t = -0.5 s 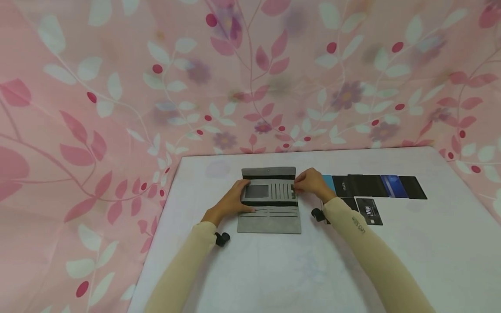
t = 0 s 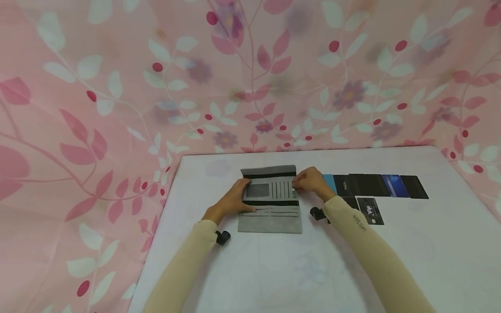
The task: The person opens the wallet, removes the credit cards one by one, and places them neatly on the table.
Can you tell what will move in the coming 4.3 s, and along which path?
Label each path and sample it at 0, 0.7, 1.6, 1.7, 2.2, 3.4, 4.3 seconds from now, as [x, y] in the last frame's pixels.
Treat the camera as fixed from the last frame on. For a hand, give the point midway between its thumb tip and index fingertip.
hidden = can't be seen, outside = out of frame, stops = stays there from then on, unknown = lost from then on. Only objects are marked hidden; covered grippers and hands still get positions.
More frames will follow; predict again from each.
black VIP card: [294, 190] [301, 190] [331, 194] [338, 196] [392, 207] [394, 216] [388, 215]
left hand: [252, 195] [252, 195] [252, 196] [253, 195] [252, 195] [257, 203] [256, 219]
right hand: [293, 185] [297, 183] [338, 192] [345, 192] [402, 207] [381, 205] [272, 213]

